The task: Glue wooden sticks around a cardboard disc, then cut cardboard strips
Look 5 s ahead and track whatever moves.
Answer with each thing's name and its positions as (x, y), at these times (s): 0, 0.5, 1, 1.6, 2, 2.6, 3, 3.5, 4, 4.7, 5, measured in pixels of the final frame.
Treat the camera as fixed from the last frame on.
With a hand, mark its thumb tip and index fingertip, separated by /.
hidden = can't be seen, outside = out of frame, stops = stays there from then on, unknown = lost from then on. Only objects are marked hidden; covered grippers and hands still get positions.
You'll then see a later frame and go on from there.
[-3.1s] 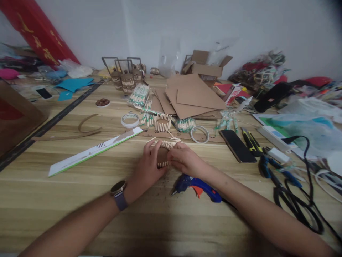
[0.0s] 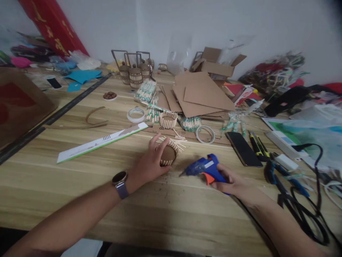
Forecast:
blue hot glue gun: (206, 167) (207, 163) (199, 169) (197, 169) (196, 169) (196, 169) (196, 169) (196, 169) (198, 170) (196, 174) (196, 176)
right hand: (210, 184)/(208, 175) (197, 169)/(196, 170) (191, 176)/(187, 173) (190, 175)/(187, 174) (189, 174)/(185, 172) (190, 175)/(185, 172) (189, 174)/(184, 172) (189, 174)/(184, 172) (191, 173)/(188, 170) (191, 171)/(205, 178) (189, 147)/(192, 149)

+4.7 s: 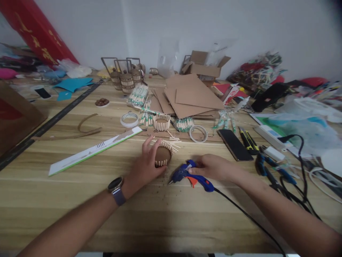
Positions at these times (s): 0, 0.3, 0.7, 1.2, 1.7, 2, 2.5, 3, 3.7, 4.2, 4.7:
blue hot glue gun: (190, 173) (190, 175) (190, 175) (190, 175) (190, 175) (190, 175) (190, 175) (190, 175) (190, 173) (203, 171) (194, 168)
short wooden stick: hidden hidden hidden (176, 153) (170, 160) (170, 161) (170, 161) (169, 161) hidden hidden hidden
right hand: (187, 171)/(201, 177) (184, 148)/(187, 150) (169, 142)/(168, 144) (176, 151)/(175, 152) (172, 161)/(169, 162) (171, 160)/(168, 161) (168, 158)/(168, 160) (167, 159)/(168, 159) (201, 185)/(198, 180) (201, 183)/(198, 180) (188, 176)/(187, 176)

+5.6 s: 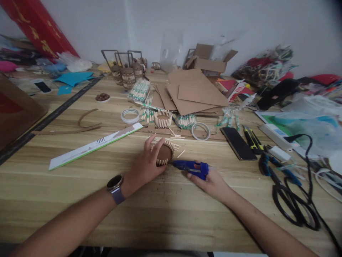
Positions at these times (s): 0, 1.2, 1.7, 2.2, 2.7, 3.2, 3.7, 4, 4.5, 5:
blue hot glue gun: (192, 168) (192, 168) (196, 166) (196, 175) stops
short wooden stick: (182, 153) (182, 153) (182, 153) (182, 153) (181, 155) (181, 155) (181, 155) (172, 160) (169, 162) (169, 162)
right hand: (187, 173)/(184, 172) (186, 173)/(185, 173) (189, 171)/(186, 168) (192, 178)/(200, 179) (184, 156)/(180, 156) (186, 156)/(181, 158) (187, 154)/(182, 157) (175, 158)/(170, 163) (172, 157)/(163, 151) (167, 157)/(165, 158)

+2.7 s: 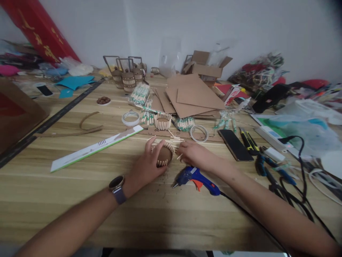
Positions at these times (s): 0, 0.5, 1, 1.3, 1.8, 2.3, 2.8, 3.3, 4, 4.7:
blue hot glue gun: (195, 177) (195, 177) (195, 177) (195, 177) (195, 177) (195, 177) (195, 177) (195, 177) (205, 164) (193, 167)
short wooden stick: (180, 156) (180, 157) (181, 156) (172, 161) (169, 163) (169, 163) (169, 163) hidden hidden hidden
right hand: (183, 158)/(180, 158) (185, 157)/(181, 159) (186, 155)/(182, 158) (174, 159)/(169, 164) (171, 158)/(163, 152) (167, 158)/(165, 159) (166, 159)/(165, 160) (191, 164)/(195, 165) (205, 179)/(200, 174) (187, 176)/(186, 176)

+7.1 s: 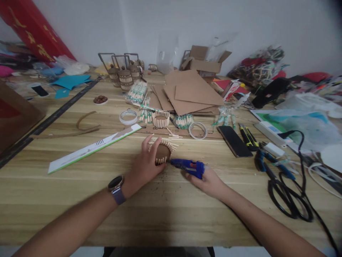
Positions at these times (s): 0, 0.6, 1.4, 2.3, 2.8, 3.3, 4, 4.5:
blue hot glue gun: (189, 167) (201, 164) (200, 170) stops
short wooden stick: hidden hidden (177, 136) (182, 139) (170, 154) (169, 157) stops
right hand: (185, 172)/(182, 174) (195, 171)/(196, 172) (184, 145)/(184, 146) (184, 142)/(184, 145) (174, 151)/(170, 155) (168, 157)/(168, 159) (167, 155)/(166, 156) (167, 157)/(163, 154)

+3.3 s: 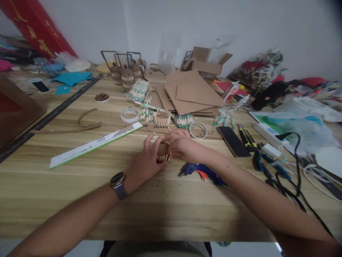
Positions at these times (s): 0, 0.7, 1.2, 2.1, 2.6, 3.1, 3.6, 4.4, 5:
blue hot glue gun: (200, 170) (200, 170) (200, 170) (201, 162) (201, 162) (193, 166) stops
right hand: (169, 155)/(168, 157) (168, 153)/(167, 155) (168, 155)/(164, 152) (207, 174)/(207, 169) (197, 174)/(195, 174) (188, 172)/(184, 171) (187, 171)/(181, 167) (187, 172)/(183, 171) (186, 172)/(183, 171)

